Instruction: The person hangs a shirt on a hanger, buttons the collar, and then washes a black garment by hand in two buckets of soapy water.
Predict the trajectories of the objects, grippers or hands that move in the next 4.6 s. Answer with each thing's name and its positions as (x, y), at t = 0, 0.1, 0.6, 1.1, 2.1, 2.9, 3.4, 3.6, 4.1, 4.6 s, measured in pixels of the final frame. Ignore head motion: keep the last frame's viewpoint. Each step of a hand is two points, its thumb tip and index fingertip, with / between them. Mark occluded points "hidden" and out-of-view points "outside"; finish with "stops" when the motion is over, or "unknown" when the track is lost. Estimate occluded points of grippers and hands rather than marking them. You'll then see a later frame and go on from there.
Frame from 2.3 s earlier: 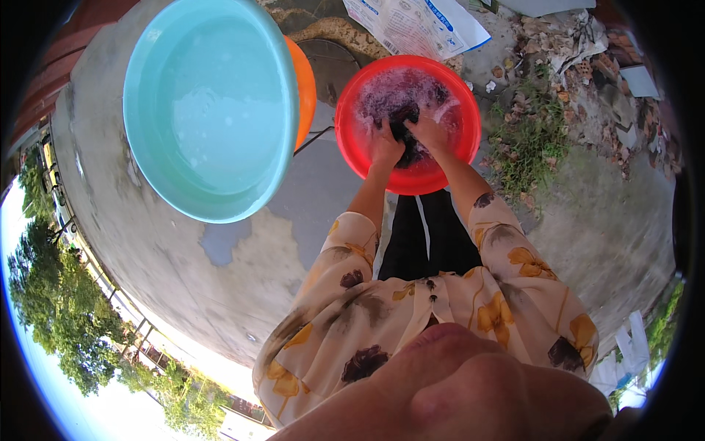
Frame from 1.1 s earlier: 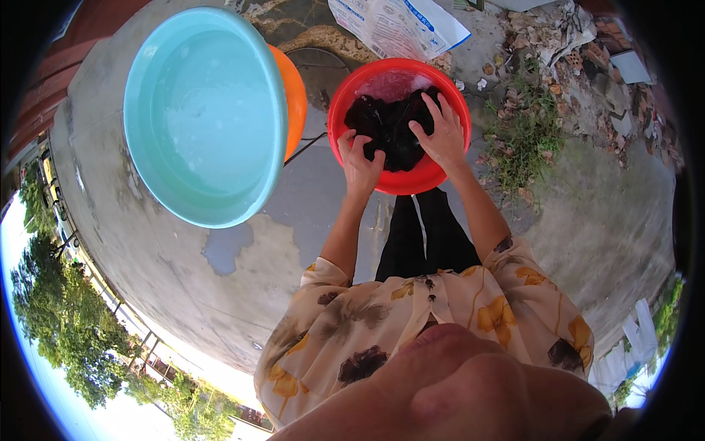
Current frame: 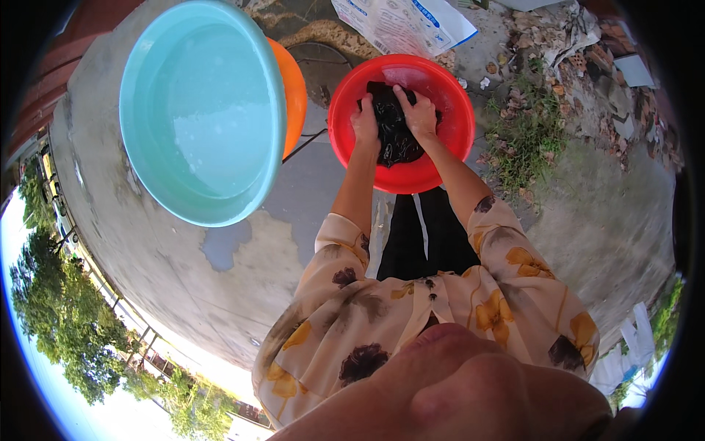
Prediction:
black garment: (394, 125) (392, 124) (394, 135) (387, 139) (397, 129) (391, 124) (384, 118) (407, 119) (391, 114) (390, 114)
left hand: (364, 96)/(371, 96) (362, 102)/(369, 102) (376, 132)/(360, 128) (359, 108)/(371, 107) (384, 118)/(357, 114) (341, 120)/(340, 103) (379, 136)/(346, 127) (378, 124)/(353, 106) (351, 117)/(347, 114) (375, 146)/(367, 116)
right hand: (393, 91)/(402, 92) (397, 95)/(405, 93) (400, 111)/(419, 85) (378, 110)/(381, 103) (394, 112)/(406, 111) (425, 122)/(424, 118) (402, 115)/(414, 92) (402, 116)/(416, 106) (436, 107)/(434, 97) (417, 108)/(413, 91)

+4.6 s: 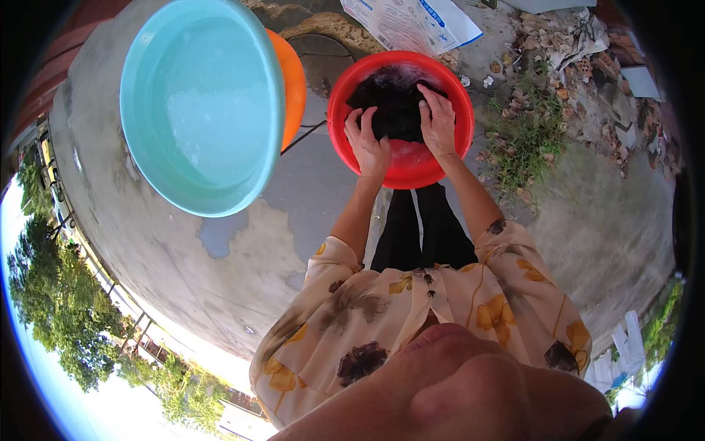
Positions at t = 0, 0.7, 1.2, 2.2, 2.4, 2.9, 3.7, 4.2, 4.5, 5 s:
black garment: (394, 108) (392, 112) (400, 120) (396, 108) (403, 112) (408, 118) (388, 105) (402, 110) (408, 119) (401, 109)
left hand: (377, 138)/(372, 108) (367, 115)/(355, 107) (346, 119)/(336, 106) (388, 121)/(383, 108) (380, 112)/(376, 104) (337, 135)/(336, 118) (395, 133)/(391, 120) (361, 114)/(355, 100) (333, 151)/(329, 127) (400, 133)/(395, 107)
right hand: (422, 104)/(419, 87) (414, 98)/(414, 90) (471, 101)/(465, 94) (407, 118)/(410, 113) (412, 96)/(418, 97) (466, 100)/(461, 84) (409, 104)/(406, 94) (444, 92)/(440, 86) (471, 119)/(470, 98) (413, 113)/(411, 90)

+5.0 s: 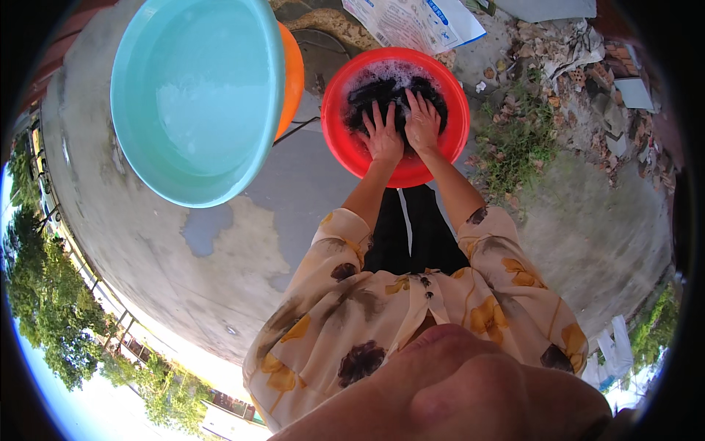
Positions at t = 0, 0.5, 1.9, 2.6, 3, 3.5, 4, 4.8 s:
black garment: (397, 108) (398, 113) (390, 104) (411, 135) (407, 154) (390, 116) (403, 120) (397, 104)
left hand: (395, 131)/(391, 105) (382, 105)/(375, 103) (383, 124)/(379, 116) (332, 145)/(345, 119) (332, 146)/(320, 127) (385, 133)/(382, 105) (378, 106)/(374, 96) (384, 140)/(381, 107)
right hand: (409, 112)/(408, 89) (424, 97)/(426, 92) (401, 114)/(402, 104) (479, 102)/(470, 86) (483, 115)/(480, 99) (400, 115)/(401, 96) (421, 93)/(423, 88) (414, 114)/(407, 95)

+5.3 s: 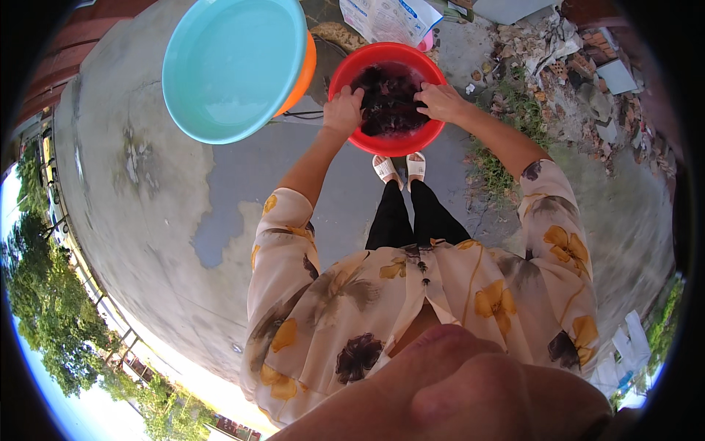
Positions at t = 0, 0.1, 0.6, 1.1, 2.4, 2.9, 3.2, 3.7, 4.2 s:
black garment: (389, 101) (392, 104) (378, 100) (355, 110) (340, 81) (377, 83) (377, 91) (370, 109) (352, 125)
left hand: (359, 112)/(357, 96) (357, 110)/(355, 96) (345, 77)/(345, 52) (317, 51)/(296, 12) (381, 95)/(342, 62) (333, 79)/(318, 70) (343, 88)/(337, 75) (315, 114)/(345, 102) (325, 104)/(345, 96)
right hand: (419, 112)/(416, 100) (421, 106)/(417, 97) (402, 78)/(378, 59) (354, 73)/(289, 3) (326, 96)/(303, 64) (405, 78)/(405, 61) (411, 81)/(398, 74) (380, 110)/(381, 85) (350, 136)/(346, 121)

